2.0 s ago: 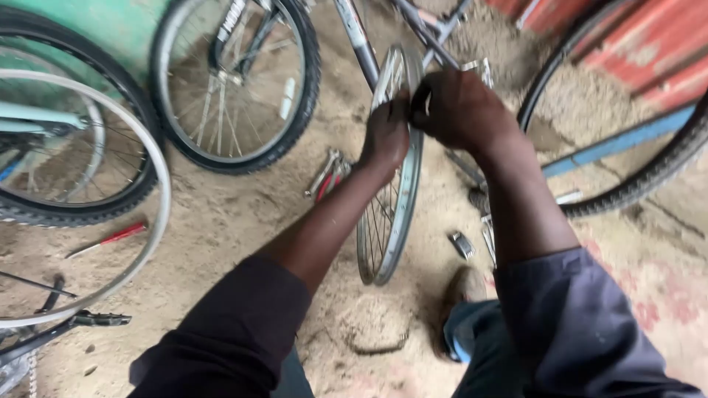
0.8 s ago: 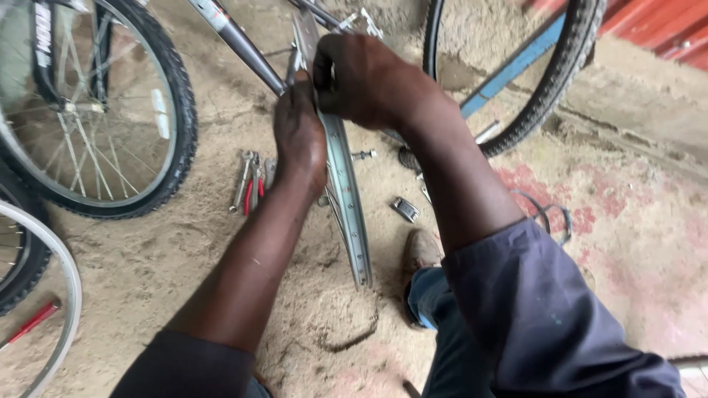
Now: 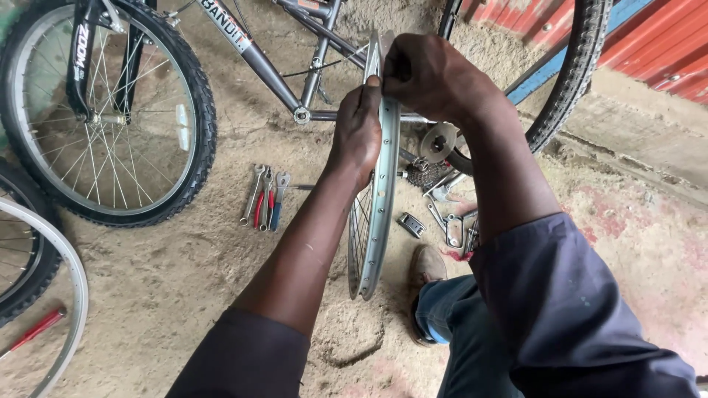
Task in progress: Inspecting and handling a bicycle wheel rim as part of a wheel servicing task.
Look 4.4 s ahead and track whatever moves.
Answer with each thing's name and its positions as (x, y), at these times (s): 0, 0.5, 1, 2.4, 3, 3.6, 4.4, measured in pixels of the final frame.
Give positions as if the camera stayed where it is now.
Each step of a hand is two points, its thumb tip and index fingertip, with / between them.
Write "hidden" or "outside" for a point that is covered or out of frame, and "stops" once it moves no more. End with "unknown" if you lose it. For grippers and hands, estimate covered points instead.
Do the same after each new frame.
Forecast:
silver spoked bicycle wheel without tyre: (371, 171) (369, 173) (334, 197) (299, 212) (291, 222) (297, 218) (298, 216)
left hand: (369, 80)/(376, 114) (364, 76)/(365, 109) (299, 88)/(314, 107) (279, 134)/(280, 141) (284, 134)/(283, 134) (279, 127)/(279, 129) (285, 137)/(280, 132)
right hand: (395, 88)/(398, 79) (393, 54)/(391, 67) (320, 120)/(339, 146) (276, 124)/(302, 142) (271, 127)/(282, 114) (271, 130)/(270, 123) (267, 110)/(269, 110)

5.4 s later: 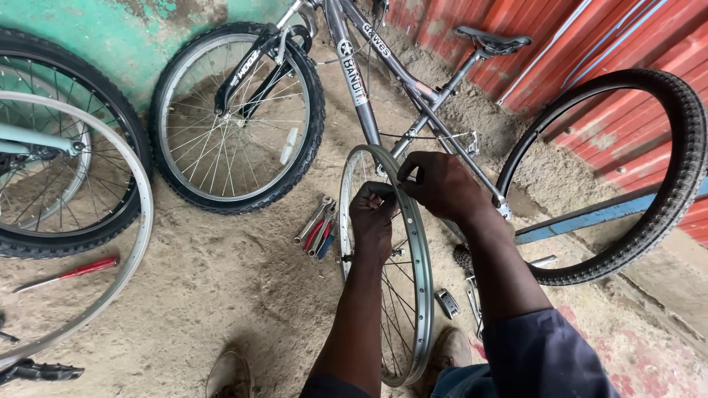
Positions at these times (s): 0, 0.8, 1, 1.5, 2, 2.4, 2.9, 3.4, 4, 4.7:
silver spoked bicycle wheel without tyre: (387, 263) (387, 266) (387, 266) (385, 265) (389, 265) (390, 267) (391, 268) (390, 270) (388, 271) (383, 246)
small metal screwdriver bit: hidden hidden hidden (409, 179) (408, 177) (407, 178) hidden hidden hidden (416, 192)
left hand: (401, 195)/(392, 192) (407, 196)/(397, 195) (407, 195)/(399, 195) (401, 192)/(401, 193) (405, 189)/(400, 191) (403, 190)/(390, 193) (418, 197)/(405, 194) (401, 178)/(406, 200) (398, 179)/(406, 204) (398, 184)/(389, 210)
right hand: (404, 180)/(403, 177) (410, 178)/(416, 176) (411, 180)/(418, 180) (424, 193)/(421, 194) (421, 189)/(424, 193) (425, 196)/(425, 194) (409, 184)/(410, 176) (410, 181)/(410, 173) (409, 178)/(409, 171) (414, 180)/(419, 176)

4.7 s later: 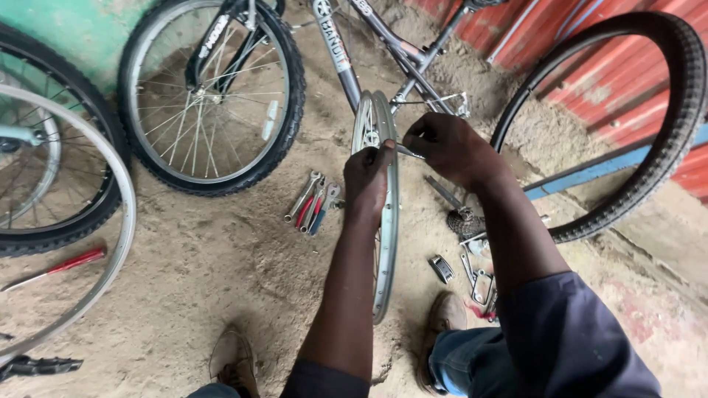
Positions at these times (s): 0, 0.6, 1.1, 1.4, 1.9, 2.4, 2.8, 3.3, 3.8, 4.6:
silver spoked bicycle wheel without tyre: (377, 208) (312, 231) (303, 239) (305, 229) (297, 200) (318, 240) (342, 246) (366, 262) (358, 271) (363, 276)
left hand: (391, 144)/(382, 172) (306, 164)/(315, 175) (299, 182)/(307, 195) (305, 185)/(314, 205) (295, 179)/(306, 197) (343, 195)/(322, 217) (337, 199)/(338, 219) (370, 213)/(373, 191) (361, 185)/(350, 185) (363, 205)/(369, 216)
right hand: (407, 138)/(412, 135) (358, 178)/(352, 179) (363, 207)/(360, 210) (355, 260)/(354, 259) (352, 221)/(349, 217) (349, 213)/(350, 204) (365, 335)/(361, 336) (360, 214)/(370, 218) (367, 190)/(365, 210) (374, 212)/(388, 226)

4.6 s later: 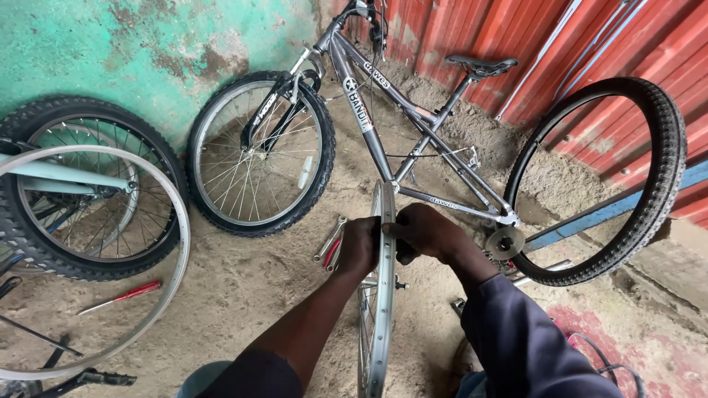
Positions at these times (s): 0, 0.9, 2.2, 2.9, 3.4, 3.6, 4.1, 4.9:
silver spoked bicycle wheel without tyre: (378, 287) (389, 282) (391, 284) (390, 285) (392, 284) (392, 284) (388, 275) (384, 266)
left hand: (380, 227)/(385, 237) (389, 223)/(388, 218) (406, 238)/(398, 221) (408, 241)/(401, 222) (410, 239)/(400, 222) (410, 240)/(400, 222) (381, 217)/(378, 213) (374, 209)/(376, 204)
right hand: (385, 226)/(398, 238) (393, 214)/(400, 206) (398, 216)/(409, 203) (401, 216)/(406, 204) (401, 213)/(406, 200) (404, 209)/(408, 204) (417, 184)/(412, 187) (377, 227)/(393, 224)

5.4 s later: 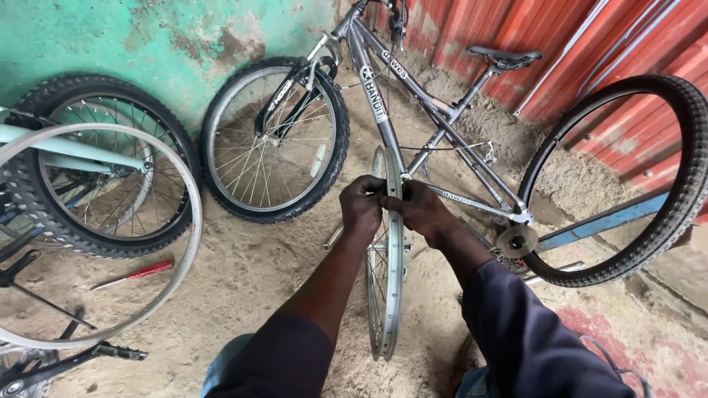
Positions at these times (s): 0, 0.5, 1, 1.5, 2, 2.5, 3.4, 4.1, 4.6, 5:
silver spoked bicycle wheel without tyre: (386, 252) (387, 252) (385, 249) (387, 252) (387, 250) (401, 253) (398, 259) (393, 257) stops
small metal screwdriver bit: hidden hidden hidden hidden (472, 154) (411, 161) hidden hidden hidden (401, 188)
left hand: (388, 191)/(383, 183) (386, 196)/(384, 181) (386, 196)/(386, 179) (393, 184)/(391, 182) (390, 184)/(389, 180) (407, 191)/(405, 186) (398, 195)/(398, 191) (393, 195)/(389, 191) (386, 195)/(383, 194) (387, 198)/(383, 193)
right hand: (377, 196)/(396, 201) (383, 196)/(396, 200) (378, 193)/(395, 199) (413, 172)/(409, 183) (506, 143)/(501, 147) (418, 152)/(405, 170) (407, 172)/(409, 175) (408, 175)/(400, 181) (405, 178)/(401, 181) (395, 199)/(395, 186)

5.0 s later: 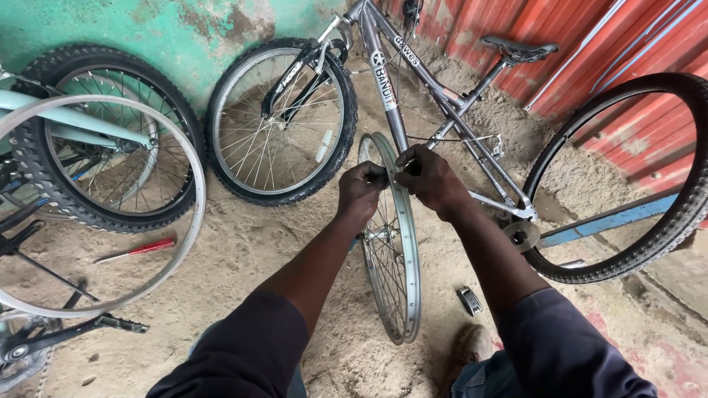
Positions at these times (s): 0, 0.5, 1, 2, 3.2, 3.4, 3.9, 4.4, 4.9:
small metal screwdriver bit: (405, 167) (407, 169) (410, 170) (405, 177) (415, 178) hidden hidden hidden hidden
left hand: (390, 179)/(387, 173) (403, 182)/(390, 180) (390, 164)/(400, 183) (392, 160)/(401, 185) (394, 161)/(404, 186) (392, 162)/(402, 185) (390, 164)/(399, 188) (395, 166)/(401, 194) (394, 167)/(400, 198)
right hand: (398, 178)/(399, 165) (399, 178)/(402, 171) (407, 181)/(408, 173) (404, 182)/(407, 175) (410, 183)/(412, 175) (403, 186)/(411, 179) (402, 190)/(405, 181) (401, 194)/(407, 186) (405, 183)/(413, 177)

